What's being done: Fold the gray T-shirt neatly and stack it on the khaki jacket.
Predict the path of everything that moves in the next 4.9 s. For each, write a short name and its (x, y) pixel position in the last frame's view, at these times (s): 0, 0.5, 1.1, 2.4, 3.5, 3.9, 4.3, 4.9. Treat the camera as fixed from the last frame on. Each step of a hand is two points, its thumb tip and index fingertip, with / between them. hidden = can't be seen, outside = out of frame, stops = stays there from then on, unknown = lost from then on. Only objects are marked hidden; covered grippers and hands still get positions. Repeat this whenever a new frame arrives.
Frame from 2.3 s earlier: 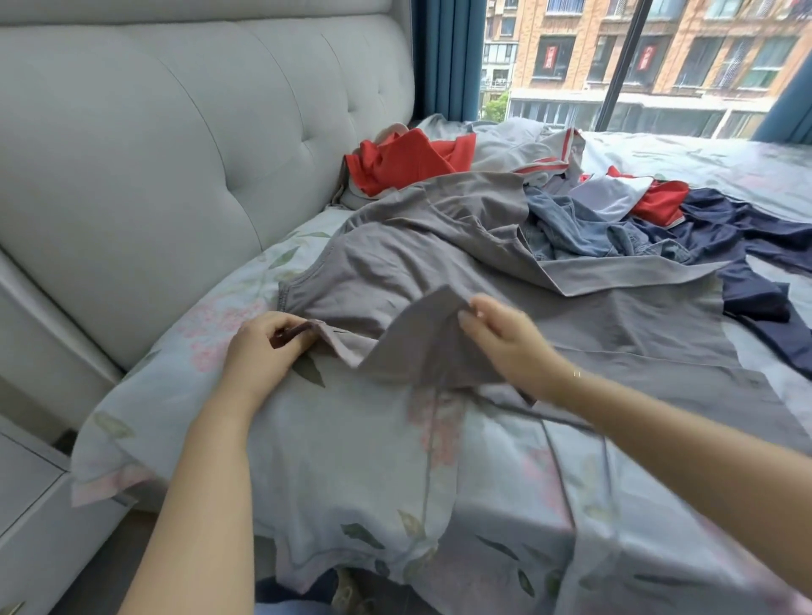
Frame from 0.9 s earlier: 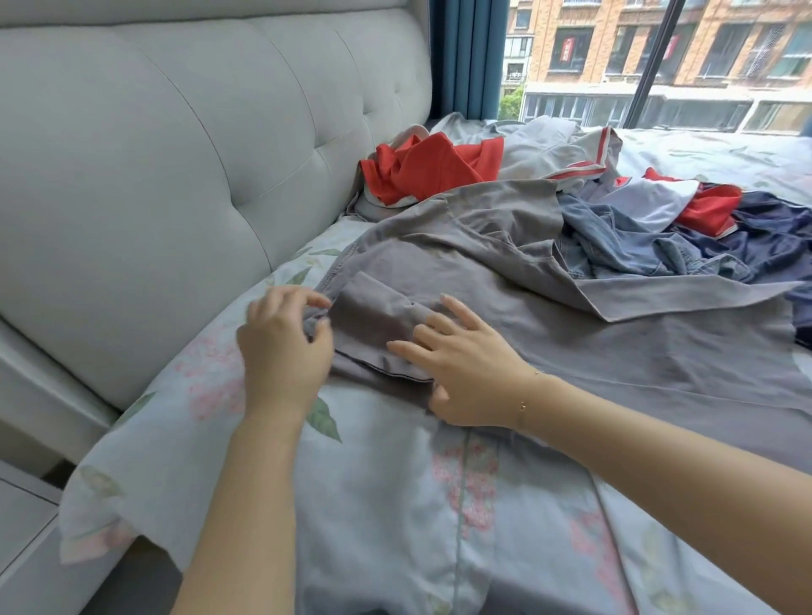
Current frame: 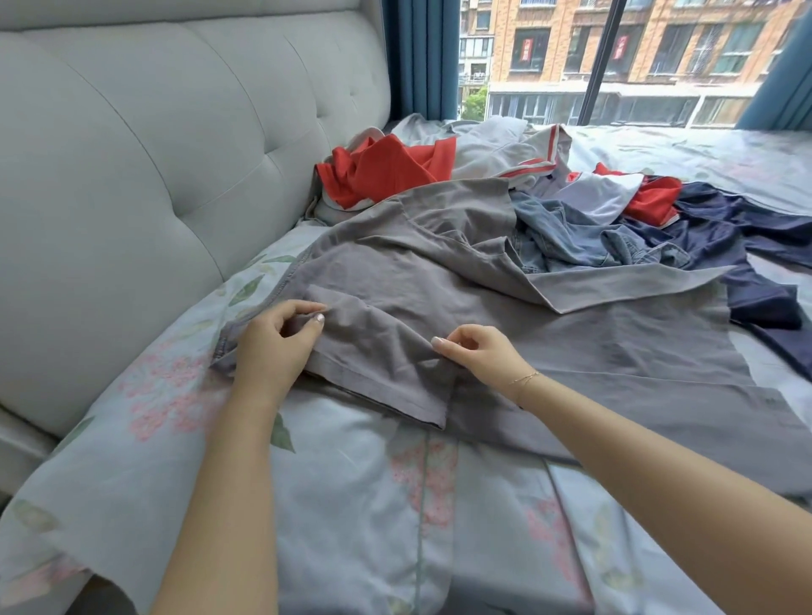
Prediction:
gray T-shirt: (514, 330) (504, 327) (500, 339) (451, 380) (523, 427) (507, 415) (541, 419) (513, 434)
left hand: (322, 318)/(328, 309) (322, 324)/(323, 289) (254, 351)/(188, 327) (520, 493)/(546, 437) (646, 499)/(628, 462) (542, 358)/(559, 341) (545, 343)/(554, 339) (607, 434)/(612, 439)
right hand: (431, 344)/(446, 357) (438, 345)/(445, 365) (499, 462)/(479, 411) (782, 470)/(775, 455) outside (737, 384)/(714, 354) outside/(807, 374) (807, 481)/(749, 459)

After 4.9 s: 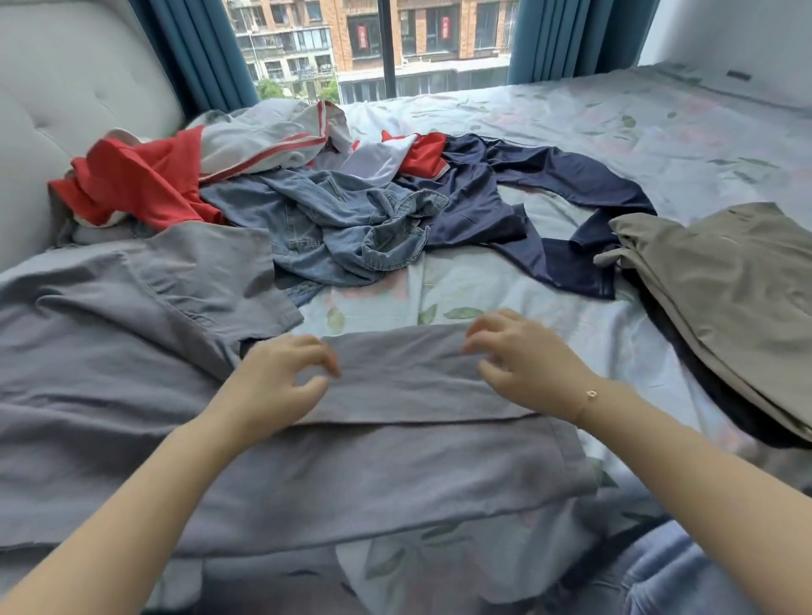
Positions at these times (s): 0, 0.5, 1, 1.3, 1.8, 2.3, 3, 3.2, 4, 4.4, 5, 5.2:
gray T-shirt: (216, 406) (214, 416) (240, 407) (240, 413) (206, 432) (223, 446) (213, 430) (242, 427) (248, 433) (235, 424) (219, 439) (219, 447)
left hand: (320, 375)/(342, 377) (362, 391)/(360, 358) (25, 285)/(28, 256) (24, 313)/(67, 298) outside outside outside outside (27, 339)/(7, 343) outside outside outside
right hand: (483, 357)/(459, 354) (463, 359)/(469, 323) (246, 267)/(260, 278) (228, 274)/(259, 264) (76, 246)/(81, 235) outside/(42, 434) (167, 306)/(177, 303) (202, 328)/(214, 317) (185, 343)/(207, 334) (190, 321)/(182, 312) outside outside

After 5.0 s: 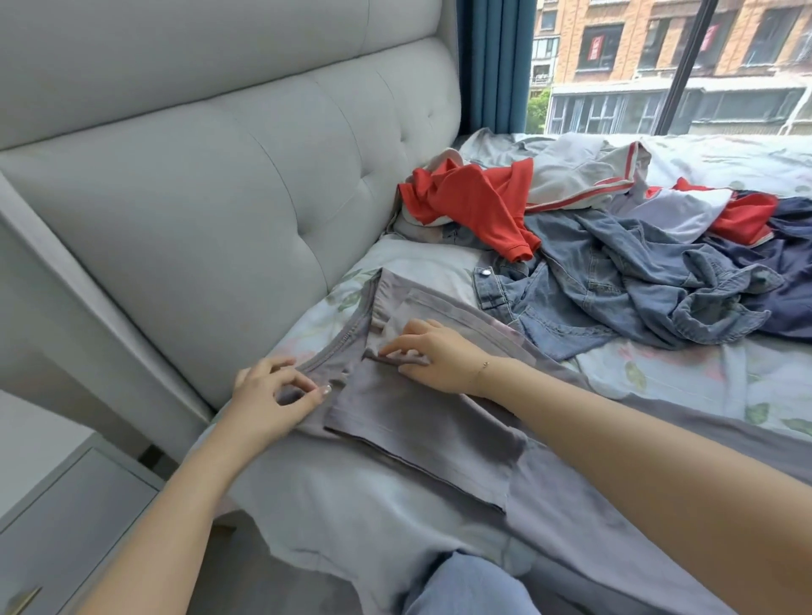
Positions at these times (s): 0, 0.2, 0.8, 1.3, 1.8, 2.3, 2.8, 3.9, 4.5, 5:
gray T-shirt: (533, 450) (529, 457) (537, 449) (519, 445) (539, 446) (529, 428) outside (791, 531) outside (801, 549)
left hand: (324, 397)/(317, 399) (317, 413)/(314, 413) (310, 392)/(302, 410) (310, 385)/(287, 402) (331, 365)/(342, 362) (323, 356)/(340, 342) outside outside (789, 513)/(799, 502) (644, 495)/(611, 494)
right hand: (404, 366)/(382, 352) (367, 377)/(339, 352) (379, 349)/(378, 330) (396, 326)/(398, 309) (417, 327)/(408, 314) (411, 283)/(412, 275) (784, 255)/(747, 292) outside outside outside/(803, 573)

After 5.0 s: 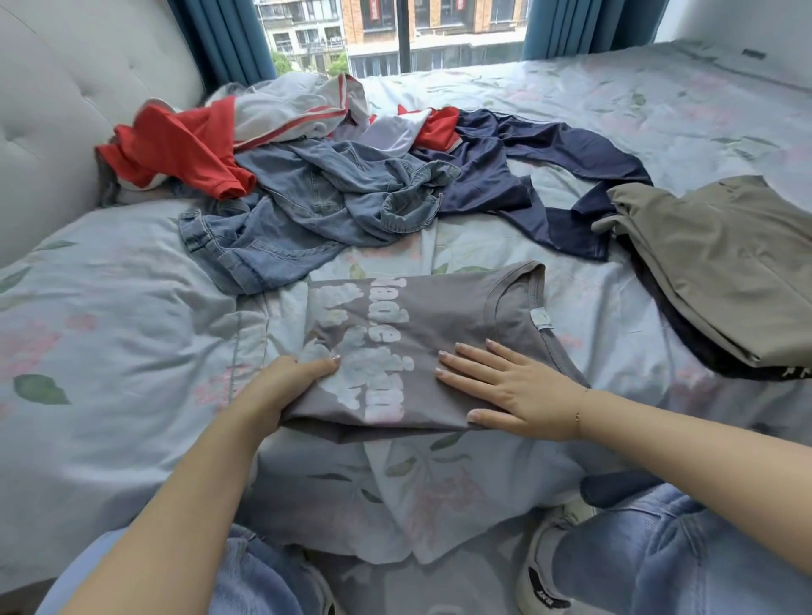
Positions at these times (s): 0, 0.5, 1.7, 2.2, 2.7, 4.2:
gray T-shirt: (425, 349) (418, 362) (425, 297) (429, 335) (418, 329) (775, 273)
left hand: (339, 360)/(328, 373) (325, 365)/(330, 348) (338, 376)/(331, 335) (345, 396)/(348, 404) (365, 308)/(372, 317) (753, 300)/(688, 256)
right hand: (468, 408)/(438, 366) (407, 404)/(392, 402) (482, 277)/(486, 261) (497, 337)/(510, 328) (459, 321)/(459, 313) outside

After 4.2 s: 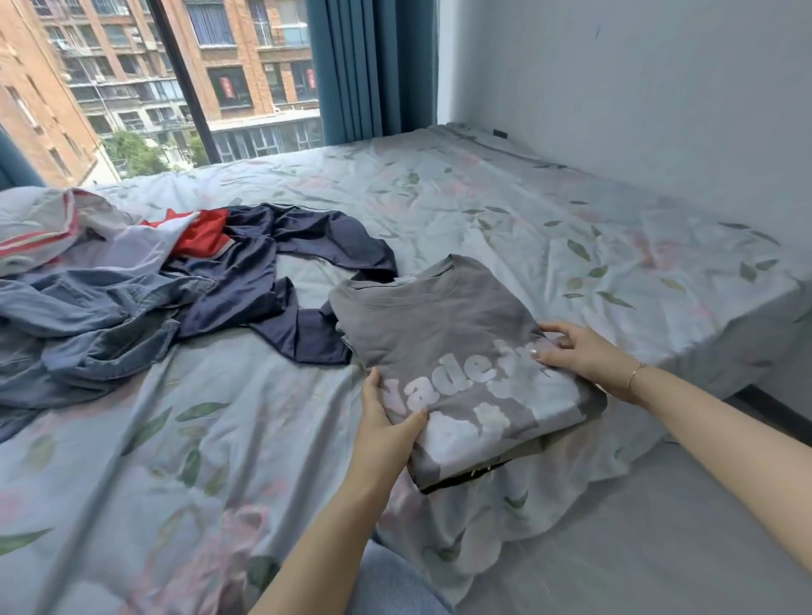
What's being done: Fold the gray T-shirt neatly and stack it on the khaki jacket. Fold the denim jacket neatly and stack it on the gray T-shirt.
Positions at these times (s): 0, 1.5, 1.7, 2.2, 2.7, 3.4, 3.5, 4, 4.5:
gray T-shirt: (463, 361) (409, 333) stops
blue denim jacket: (82, 332) (82, 332) (82, 332) (103, 343) (78, 338) (53, 355) (61, 354) (79, 426) (97, 454)
left hand: (427, 408)/(381, 365) (25, 493)/(6, 428) outside outside outside outside outside outside outside
right hand: (531, 360)/(532, 334) (161, 452)/(160, 387) (42, 500)/(33, 443) (86, 390)/(112, 350) outside/(12, 375) outside outside outside/(11, 365) (20, 494)/outside

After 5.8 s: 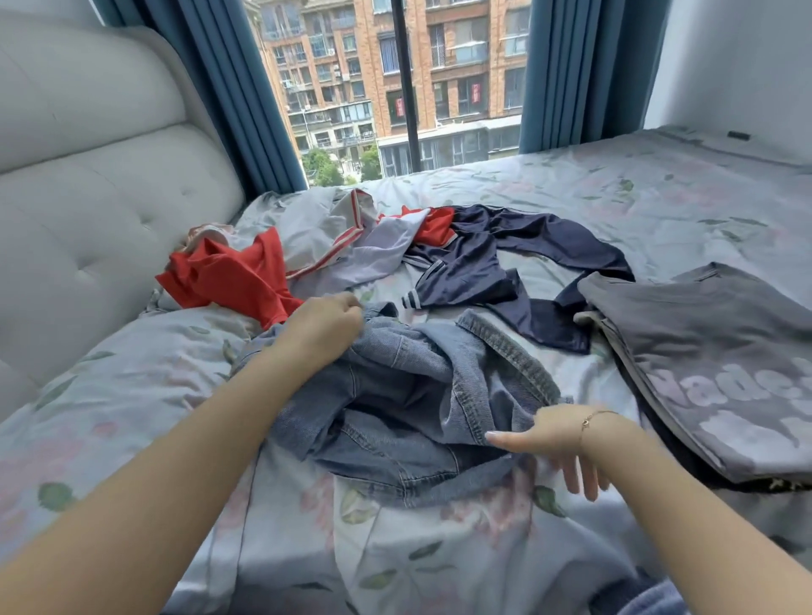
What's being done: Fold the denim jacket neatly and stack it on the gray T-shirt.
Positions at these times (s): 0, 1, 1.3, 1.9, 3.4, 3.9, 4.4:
blue denim jacket: (400, 399) (274, 178) (271, 124) (344, 508) (271, 218) (262, 197) (216, 398)
left hand: (358, 306)/(361, 309) outside outside (119, 505)/(126, 515) outside outside outside/(22, 417)
right hand: (484, 438)/(550, 461) outside outside (441, 467)/(419, 477) outside outside (222, 223)/(204, 210)

